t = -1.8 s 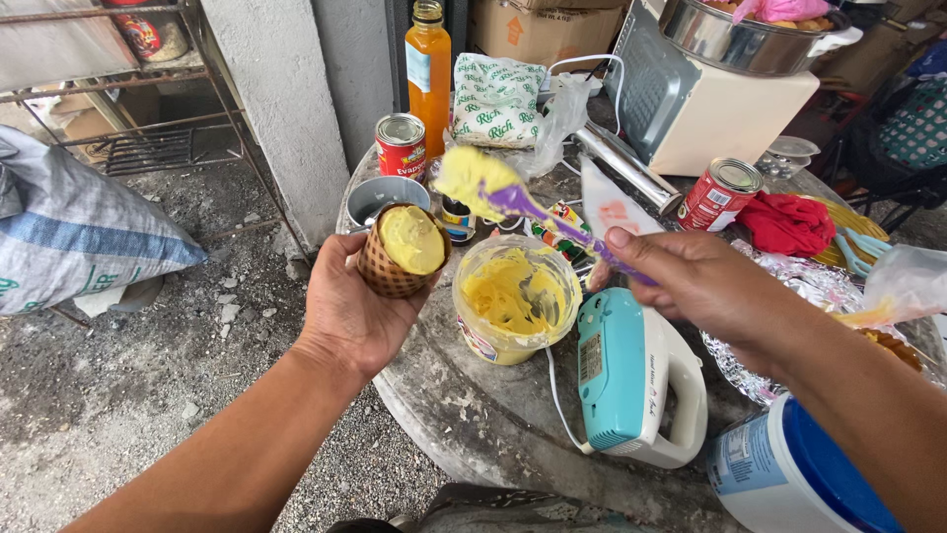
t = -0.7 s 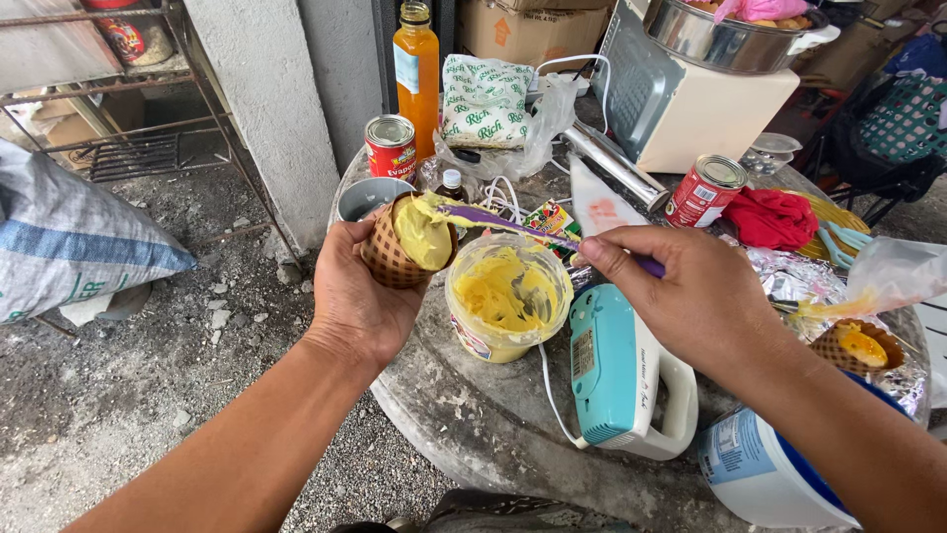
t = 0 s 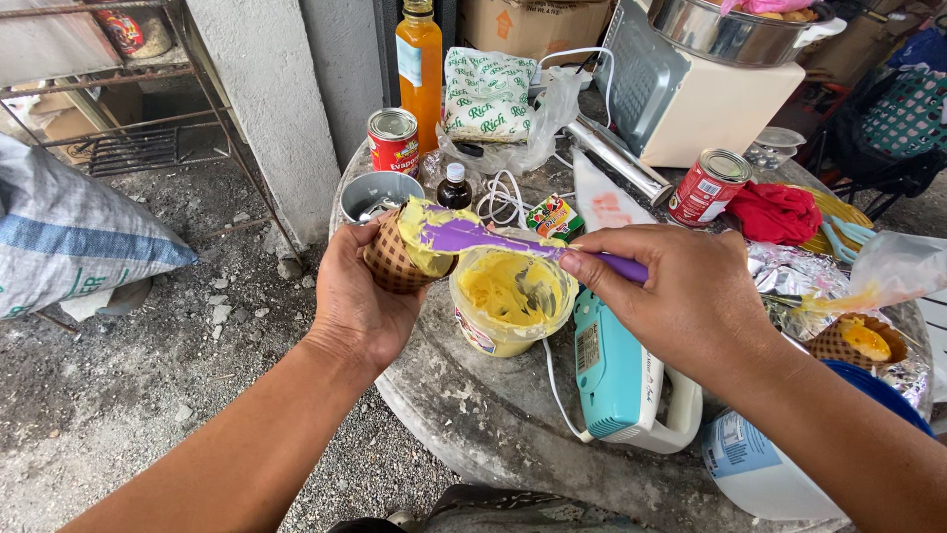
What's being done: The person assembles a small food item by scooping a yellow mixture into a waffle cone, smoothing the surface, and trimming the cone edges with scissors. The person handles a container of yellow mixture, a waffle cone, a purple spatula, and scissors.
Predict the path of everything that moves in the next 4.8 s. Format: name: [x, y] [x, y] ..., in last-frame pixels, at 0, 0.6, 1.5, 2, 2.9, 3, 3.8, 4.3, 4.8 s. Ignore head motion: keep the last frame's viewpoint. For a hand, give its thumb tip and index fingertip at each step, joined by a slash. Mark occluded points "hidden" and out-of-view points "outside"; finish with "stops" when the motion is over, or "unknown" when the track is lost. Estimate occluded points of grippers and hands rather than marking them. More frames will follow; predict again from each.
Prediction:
waffle cone cup with yellow frosting: [407, 249] [405, 251] [402, 254] [399, 260] [408, 268] [404, 272] [376, 256] [382, 263] [384, 266]
purple spatula: [525, 247] [529, 260] [566, 218] [567, 210] [552, 224] [570, 207] [606, 203] [522, 250] [513, 260]
left hand: [370, 225]/[401, 208] [371, 232]/[412, 220] [368, 244]/[421, 233] [367, 247]/[421, 243] [372, 239]/[436, 255] [374, 239]/[433, 255] [333, 248]/[394, 233] [339, 231]/[387, 210] [343, 234]/[383, 210]
right hand: [572, 269]/[583, 261] [567, 276]/[580, 264] [622, 229]/[608, 295] [619, 210]/[620, 271] [599, 244]/[606, 219] [620, 231]/[624, 209] [663, 231]/[657, 228] [572, 267]/[577, 261] [557, 278]/[571, 270]

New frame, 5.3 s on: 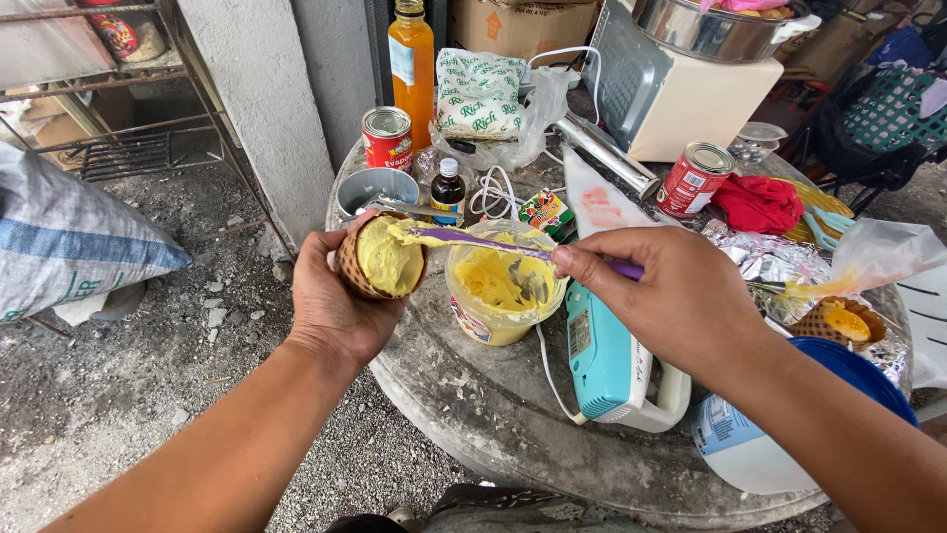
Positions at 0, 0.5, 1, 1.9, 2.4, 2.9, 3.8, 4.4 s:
waffle cone cup with yellow frosting: [382, 258] [390, 265] [384, 264] [392, 256] [408, 265] [415, 269] [404, 277] [353, 255]
purple spatula: [515, 250] [505, 255] [540, 249] [553, 240] [546, 232] [526, 256] [548, 226] [586, 226]
left hand: [342, 229]/[377, 207] [353, 238]/[389, 216] [351, 249]/[393, 234] [357, 246]/[407, 232] [380, 239]/[429, 240] [388, 249]/[434, 251] [369, 247]/[430, 255] [346, 253]/[382, 246]
right hand: [559, 264]/[574, 261] [541, 268]/[554, 258] [583, 265]/[593, 251] [593, 260]/[598, 255] [592, 250]/[593, 234] [568, 270]/[576, 247] [585, 246]/[593, 231] [642, 250]/[634, 280]

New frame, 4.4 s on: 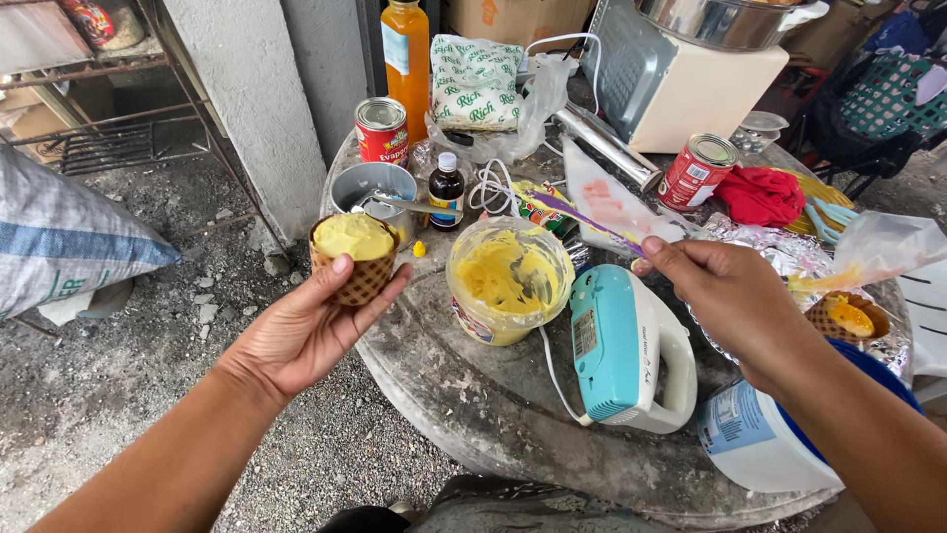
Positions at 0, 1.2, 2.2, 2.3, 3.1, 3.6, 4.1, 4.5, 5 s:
waffle cone cup with yellow frosting: [352, 256] [392, 295] [373, 259] [373, 259] [373, 259] [373, 259] hidden hidden hidden
purple spatula: [592, 224] [546, 301] [526, 254] [536, 254] [608, 254] stops
waffle cone cup with orange-topped cake: [846, 317] [846, 317] [846, 317] [846, 317] outside [896, 216] [843, 210] [799, 224] [787, 201]
light blue scissors: [827, 221] [827, 221] [827, 221] [827, 221] [827, 221] [828, 223] [828, 224] [804, 222] outside
left hand: [345, 255]/[382, 246] [425, 332]/[377, 275] [548, 269]/[544, 244] [573, 252]/[568, 228] [780, 216]/[759, 209] [769, 195]/[806, 212] [776, 195]/[810, 204] [771, 213]/[802, 213] [780, 193]/[794, 178]
right hand: [650, 248]/[640, 278] [611, 333]/[637, 287] [886, 296]/[939, 283] [825, 305]/[885, 297] [839, 290]/[906, 257] [932, 229]/[882, 181] [802, 253]/[822, 212] [784, 231]/[776, 231] outside/[887, 219]

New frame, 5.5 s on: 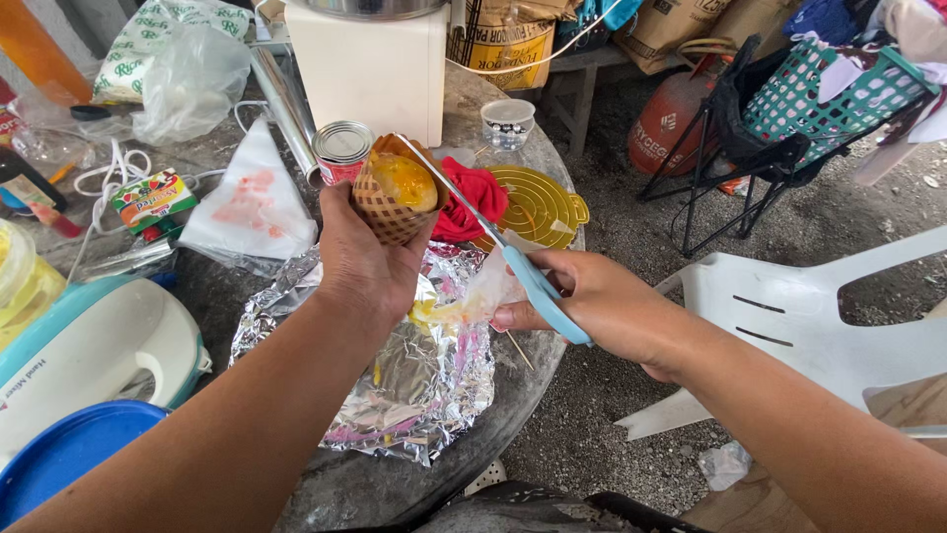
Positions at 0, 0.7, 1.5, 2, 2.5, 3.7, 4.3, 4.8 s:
waffle cone cup with orange-topped cake: [397, 191] [411, 213] [375, 222] [326, 208] [344, 224] [351, 235] [344, 258] [346, 239]
light blue scissors: [506, 249] [528, 257] [500, 267] [461, 264] [456, 256] [456, 268] [470, 266] [474, 272]
left hand: [342, 182]/[387, 165] [366, 203]/[419, 200] [353, 198]/[410, 230] [271, 198]/[348, 206] [294, 208]/[363, 221] [294, 208]/[371, 229] [328, 195]/[398, 259] [298, 213]/[372, 224]
right hand: [490, 317]/[486, 262] [520, 336]/[516, 270] [506, 350]/[494, 294] [465, 337]/[466, 293] [457, 339]/[458, 288] [449, 345]/[458, 295] [481, 353]/[480, 309] [471, 355]/[477, 302]

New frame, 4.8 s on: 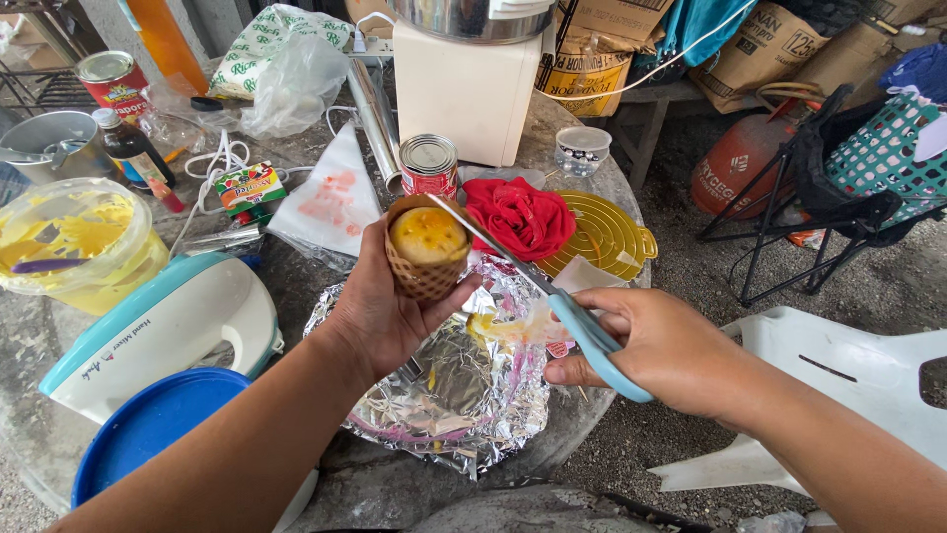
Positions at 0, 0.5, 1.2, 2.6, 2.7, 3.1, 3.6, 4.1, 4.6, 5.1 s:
waffle cone cup with orange-topped cake: [426, 249] [430, 257] [425, 257] [419, 254] [427, 259] [429, 274] [424, 254] [417, 257] stops
light blue scissors: [550, 293] [552, 290] [561, 295] [546, 296] [542, 291] [545, 286] [566, 281] [538, 274] [547, 296] [546, 294]
left hand: [386, 220]/[450, 236] [397, 220]/[464, 256] [390, 237]/[446, 255] [389, 221]/[454, 254] [395, 224]/[461, 257] [413, 226]/[462, 275] [404, 232]/[459, 258] [412, 238]/[459, 254] [385, 215]/[446, 241] [374, 225]/[441, 246]
right hand: [543, 373]/[545, 322] [550, 376]/[553, 320] [556, 371]/[556, 314] [546, 377]/[553, 320] [538, 370]/[541, 313] [553, 374]/[543, 315] [561, 357]/[549, 307] [544, 355]/[537, 296] [550, 365]/[546, 338] [548, 365]/[551, 329]

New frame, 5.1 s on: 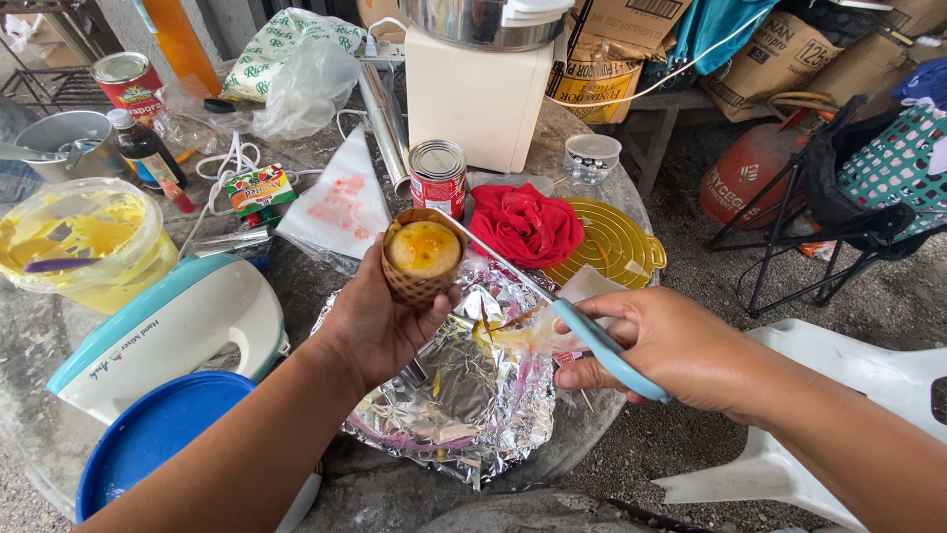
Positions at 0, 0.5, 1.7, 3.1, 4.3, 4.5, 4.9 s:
waffle cone cup with orange-topped cake: [422, 258] [431, 271] [435, 271] [421, 288] [432, 277] [429, 279] [436, 288]
light blue scissors: [553, 303] [557, 299] [564, 304] [576, 309] [545, 297] [552, 299] [557, 302]
left hand: [381, 231]/[448, 253] [403, 239]/[468, 265] [412, 227]/[475, 272] [391, 257]/[439, 300] [411, 242]/[472, 273] [410, 238]/[467, 279] [430, 246]/[483, 294]
right hand: [554, 376]/[557, 339] [557, 386]/[561, 343] [565, 393]/[569, 345] [580, 377]/[573, 351] [550, 378]/[548, 308] [564, 387]/[560, 322] [579, 391]/[569, 327]

